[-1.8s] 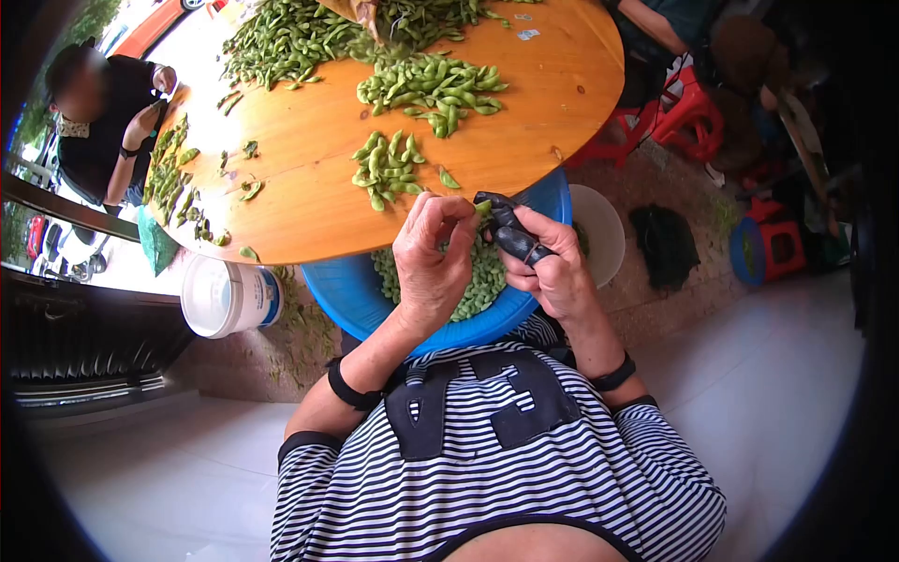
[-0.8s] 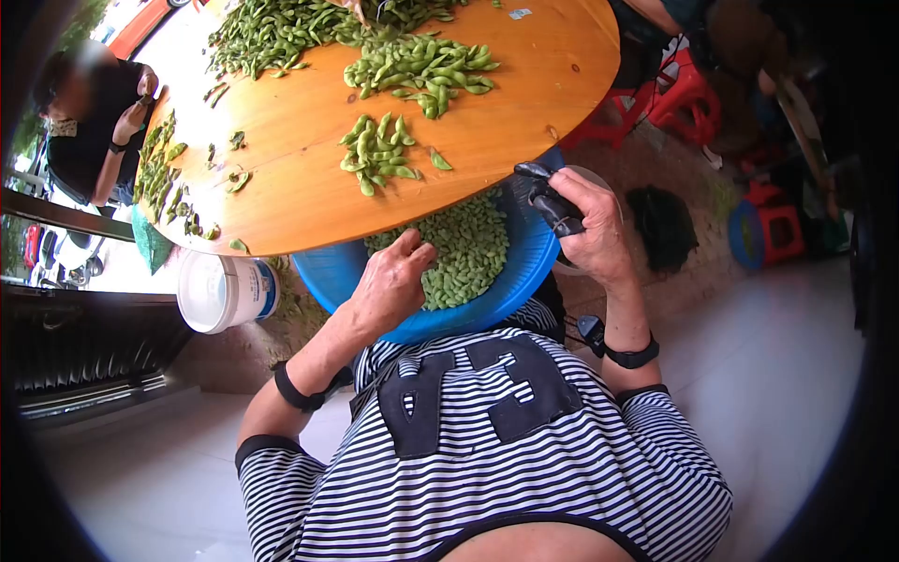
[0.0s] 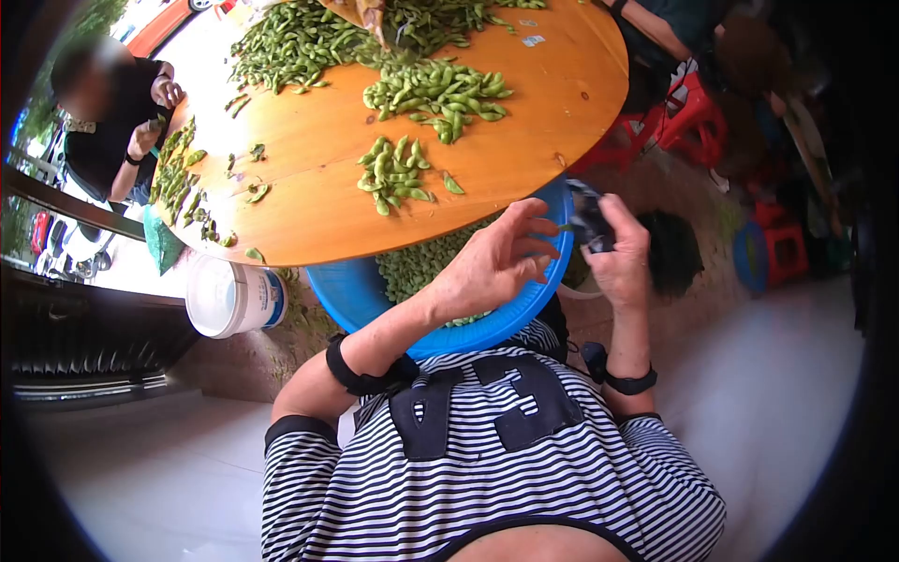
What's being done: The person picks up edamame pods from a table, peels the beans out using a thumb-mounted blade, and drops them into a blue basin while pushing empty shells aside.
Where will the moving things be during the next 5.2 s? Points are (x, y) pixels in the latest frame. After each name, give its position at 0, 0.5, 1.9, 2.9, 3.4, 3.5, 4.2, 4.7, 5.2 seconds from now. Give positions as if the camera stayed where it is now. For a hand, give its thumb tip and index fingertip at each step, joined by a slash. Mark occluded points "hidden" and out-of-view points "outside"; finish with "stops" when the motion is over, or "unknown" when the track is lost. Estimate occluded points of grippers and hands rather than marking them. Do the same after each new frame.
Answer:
green edamame pod: hidden hidden (474, 209) (468, 209) (481, 226) (481, 227) (472, 251) (460, 269) (467, 257)
left hand: (541, 260)/(547, 210) (405, 150)/(417, 145) (476, 225)/(471, 204) (471, 218)/(469, 209) (483, 232)/(474, 231) (483, 232)/(474, 232) (474, 259)/(465, 264) (462, 274)/(457, 284) (463, 257)/(459, 266)
right hand: (592, 231)/(590, 208) (612, 225)/(611, 195) (508, 250)/(478, 233) (522, 255)/(506, 226) (519, 276)/(498, 243) (520, 279)/(498, 246) (516, 279)/(497, 252) (511, 289)/(494, 265) (500, 294)/(473, 281)

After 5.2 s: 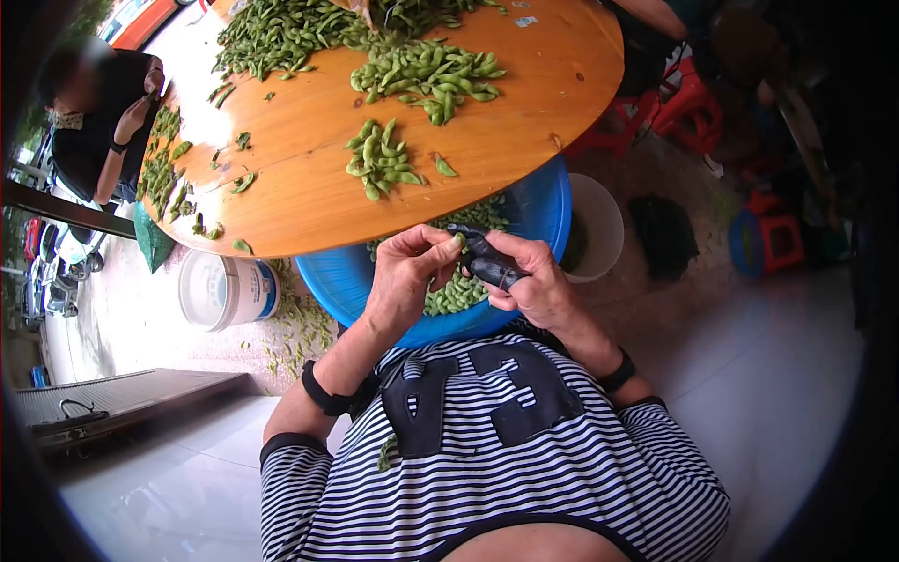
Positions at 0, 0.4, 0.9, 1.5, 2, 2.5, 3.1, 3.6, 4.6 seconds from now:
green edamame pod: (461, 242) (460, 245) (467, 244) (473, 249) (473, 247) (510, 240) hidden hidden hidden
green edamame pod: hidden hidden hidden hidden hidden hidden hidden (446, 153) (631, 193)
left hand: (457, 241)/(453, 251) (453, 243)/(447, 250) (469, 242)/(454, 259) (469, 258)/(463, 269) (472, 249)/(462, 263) (467, 271)/(480, 267) (396, 177)/(404, 168) (440, 165)/(442, 169) (403, 133)/(403, 125)
right hand: (496, 279)/(468, 267) (495, 269)/(475, 243) (498, 271)/(480, 242) (511, 267)/(490, 250) (509, 274)/(486, 259) (545, 264)/(519, 247) (602, 208)/(595, 188) (488, 208)/(456, 188) (648, 221)/(652, 189)

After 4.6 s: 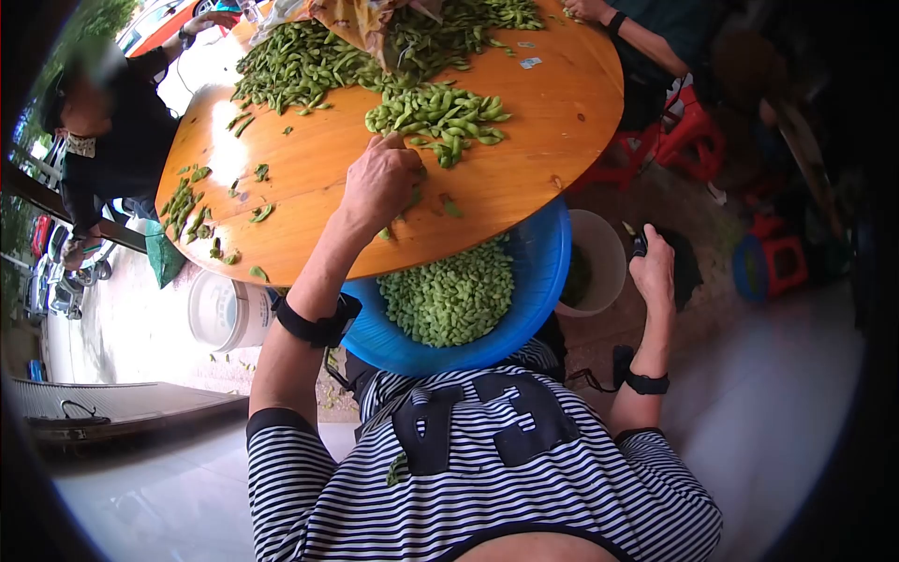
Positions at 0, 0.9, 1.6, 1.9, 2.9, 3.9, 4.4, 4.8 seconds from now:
green edamame pod: hidden (486, 222) (477, 248) (485, 245) (477, 251) (464, 235) (482, 234) (486, 232)
left hand: (414, 175)/(414, 167) (490, 233)/(475, 229) (467, 257)/(473, 252) (475, 256)/(478, 255) (465, 250)/(476, 273) (465, 239)/(480, 244) (466, 239)/(476, 243) (479, 245)/(476, 254)
right hand: (646, 256)/(650, 225) (524, 254)/(507, 216) (519, 276)/(488, 252) (523, 278)/(490, 251) (518, 281)/(494, 259) (505, 277)/(494, 242) (525, 259)/(497, 235) (503, 251)/(492, 230)

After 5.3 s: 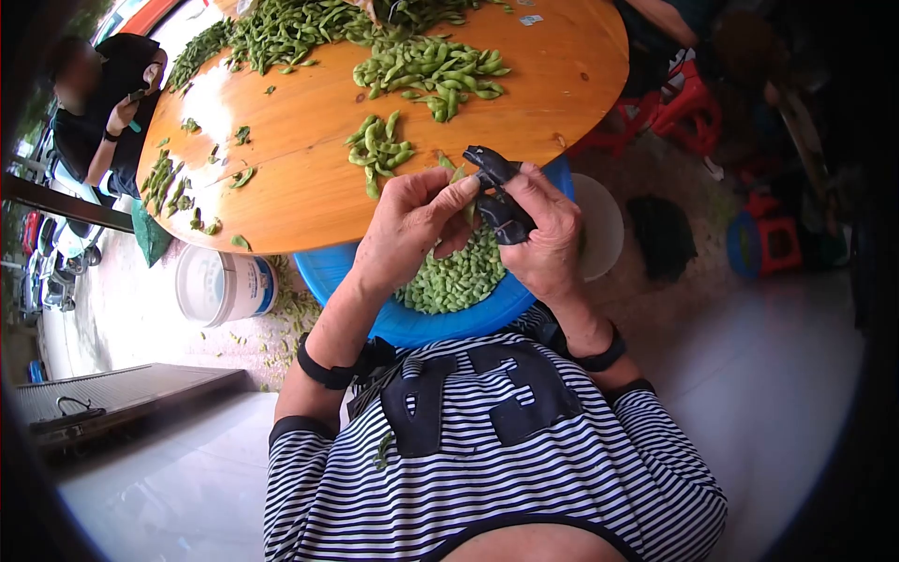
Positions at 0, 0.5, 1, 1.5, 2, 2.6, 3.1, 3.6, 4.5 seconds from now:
green edamame pod: (462, 180) (462, 179) (473, 185) (490, 201) (496, 204) (494, 216) (490, 224) (491, 209) hidden
left hand: (470, 178)/(471, 209) (467, 173)/(482, 195) (470, 190)/(467, 196) (486, 219)/(474, 228) (481, 219)/(485, 222) (484, 214)/(484, 209) (492, 238)/(476, 218) (494, 235)/(496, 216) (347, 180)/(317, 135)
right hand: (495, 214)/(493, 176) (494, 200)/(488, 165) (519, 206)/(481, 169) (524, 223)/(495, 168) (531, 223)/(486, 180) (516, 228)/(505, 194) (520, 242)/(499, 211) (530, 226)/(511, 199) (629, 239)/(627, 218)

